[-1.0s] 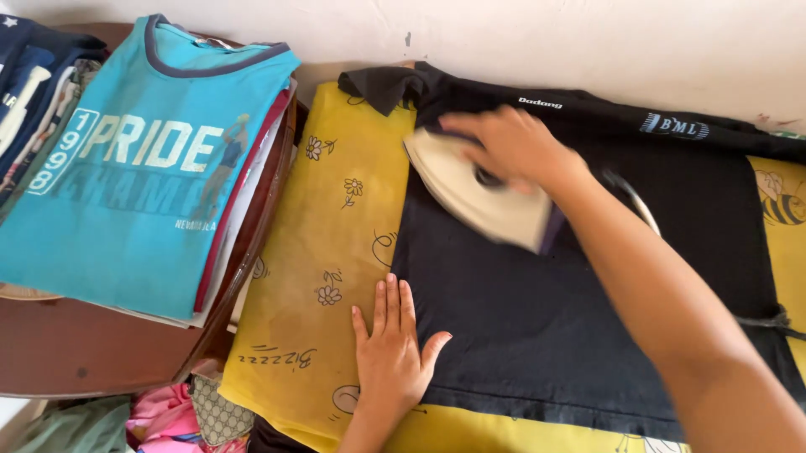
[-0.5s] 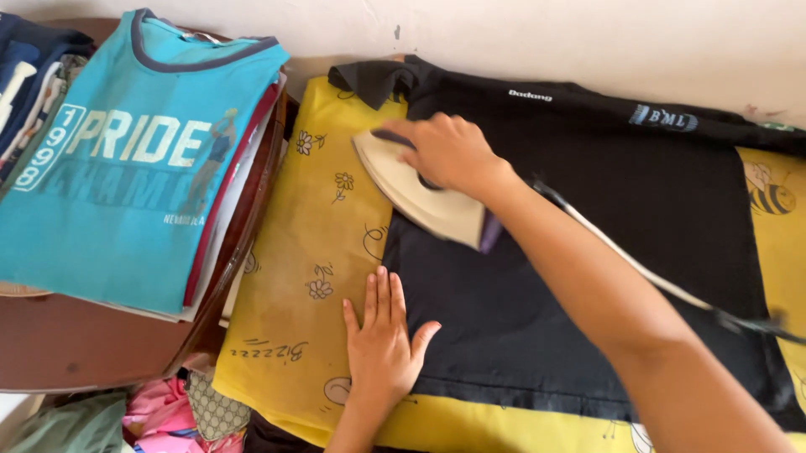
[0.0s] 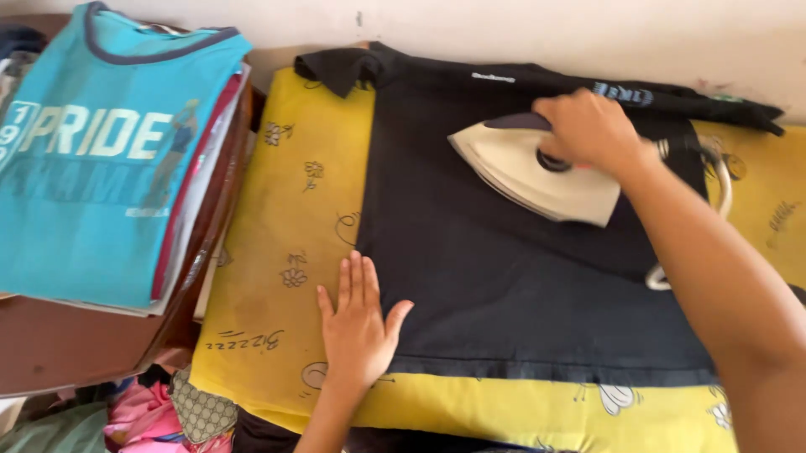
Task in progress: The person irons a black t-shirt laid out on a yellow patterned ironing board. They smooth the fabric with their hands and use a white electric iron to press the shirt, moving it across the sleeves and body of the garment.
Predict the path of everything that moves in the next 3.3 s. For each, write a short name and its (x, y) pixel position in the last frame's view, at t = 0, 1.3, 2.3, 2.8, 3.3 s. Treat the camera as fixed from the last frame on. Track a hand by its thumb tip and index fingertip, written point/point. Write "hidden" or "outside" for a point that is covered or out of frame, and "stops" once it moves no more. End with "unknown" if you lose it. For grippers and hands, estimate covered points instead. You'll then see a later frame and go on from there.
white and purple electric iron: (539, 167) (637, 327) (719, 227) outside outside
left hand: (409, 302)/(366, 259) (442, 344)/(413, 281) (438, 343)/(414, 282) unknown
right hand: (552, 138)/(553, 123) (621, 307)/(604, 296) (711, 198)/(739, 204) outside (707, 251)/(733, 264)

